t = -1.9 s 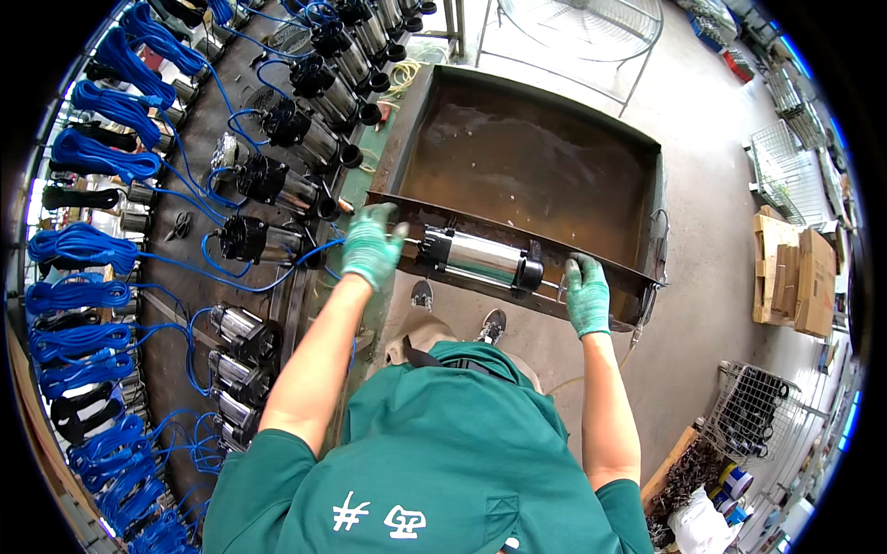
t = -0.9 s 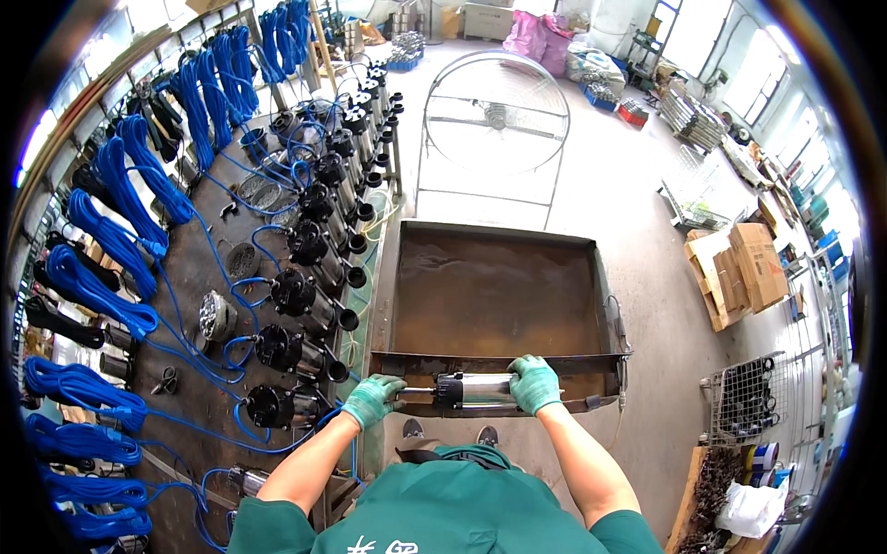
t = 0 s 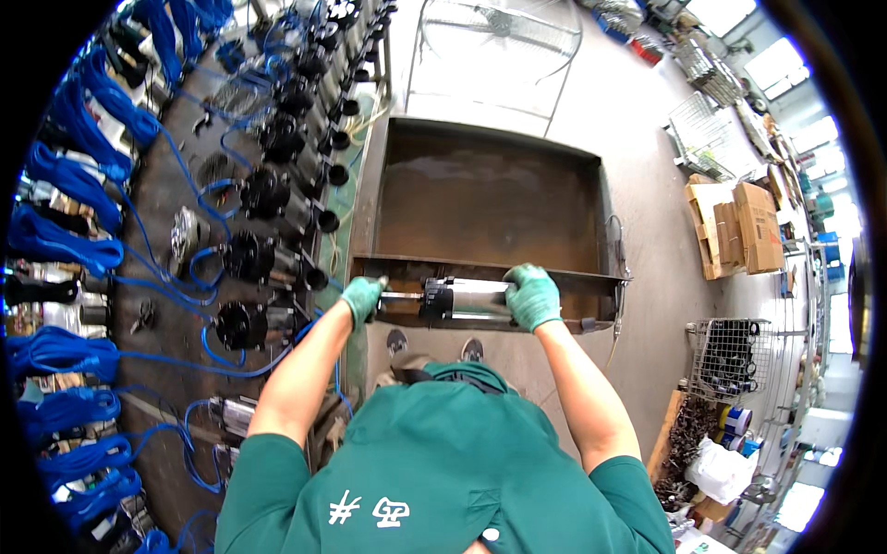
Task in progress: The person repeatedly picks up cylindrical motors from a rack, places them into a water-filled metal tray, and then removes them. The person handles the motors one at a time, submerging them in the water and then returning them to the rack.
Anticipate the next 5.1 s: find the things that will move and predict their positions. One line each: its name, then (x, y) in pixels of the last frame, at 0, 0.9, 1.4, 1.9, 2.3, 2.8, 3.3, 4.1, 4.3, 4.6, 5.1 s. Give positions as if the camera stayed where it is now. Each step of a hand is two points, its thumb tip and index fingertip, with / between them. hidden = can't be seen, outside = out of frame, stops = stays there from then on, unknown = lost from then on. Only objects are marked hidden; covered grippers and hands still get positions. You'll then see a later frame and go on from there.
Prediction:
left hand: (387, 277)/(386, 294) (388, 293)/(388, 284) (376, 288)/(380, 300) (352, 266)/(359, 283) (435, 320)/(433, 287) (433, 319)/(430, 289) (432, 319)/(428, 288) (432, 318)/(426, 289) (435, 316)/(430, 287) (435, 316)/(426, 291) (352, 307)/(349, 306)
right hand: (513, 283)/(509, 280) (516, 285)/(513, 280) (516, 285)/(512, 280) (514, 285)/(511, 279) (541, 263)/(539, 262) (538, 313)/(543, 308) (532, 297)/(531, 318) (533, 301)/(526, 301) (537, 315)/(535, 314) (537, 305)/(539, 315) (554, 294)/(542, 302)

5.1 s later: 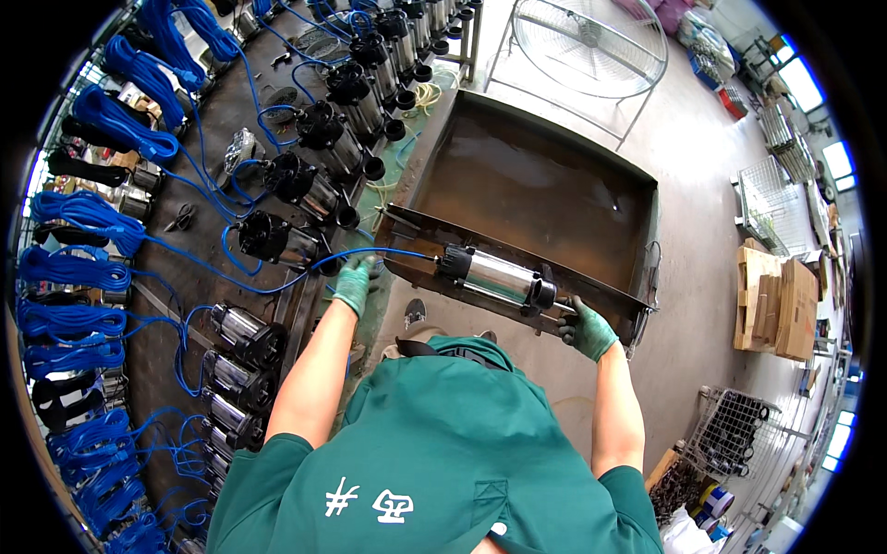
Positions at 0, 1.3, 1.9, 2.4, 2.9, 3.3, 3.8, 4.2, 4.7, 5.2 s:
steel cylindrical pump motor with black ends and blue cable: (496, 277) (566, 293) (583, 294) (562, 290) (498, 284) (498, 276) (557, 292) (559, 290) (517, 276) (383, 288)
left hand: (375, 256)/(373, 255) (445, 255)/(443, 255) (526, 277)/(521, 269) (532, 283)/(523, 276) (387, 214)/(392, 221) (378, 211)/(386, 224) (494, 228)/(497, 238) (498, 237)/(500, 246) (373, 244)/(385, 249) (241, 298)/(252, 298)
right hand: (575, 298)/(561, 303) (628, 334)/(631, 331) (627, 343)/(634, 341) (590, 309)/(594, 304) (559, 296)/(573, 288) (555, 289)/(564, 283) (576, 301)/(579, 300) (577, 300)/(580, 298) (569, 295)/(564, 269) (417, 280)/(424, 261)

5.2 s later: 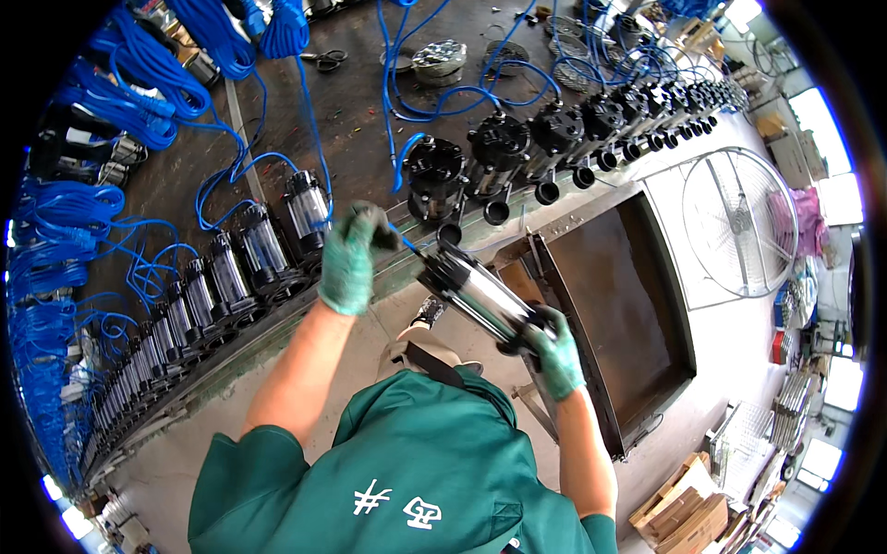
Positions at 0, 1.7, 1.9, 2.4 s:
steel cylindrical pump motor with black ends and blue cable: (481, 298) (354, 189) stops
steel cylindrical pump motor with black ends and blue cable: (435, 180) (431, 187) (448, 206) (555, 337)
left hand: (374, 213)/(381, 219) (426, 129)/(443, 148) (463, 180)/(466, 194) (549, 259)/(546, 284)
right hand: (526, 326)/(534, 309) (550, 366)/(541, 362) (548, 365)/(540, 360) (574, 392)/(582, 375)

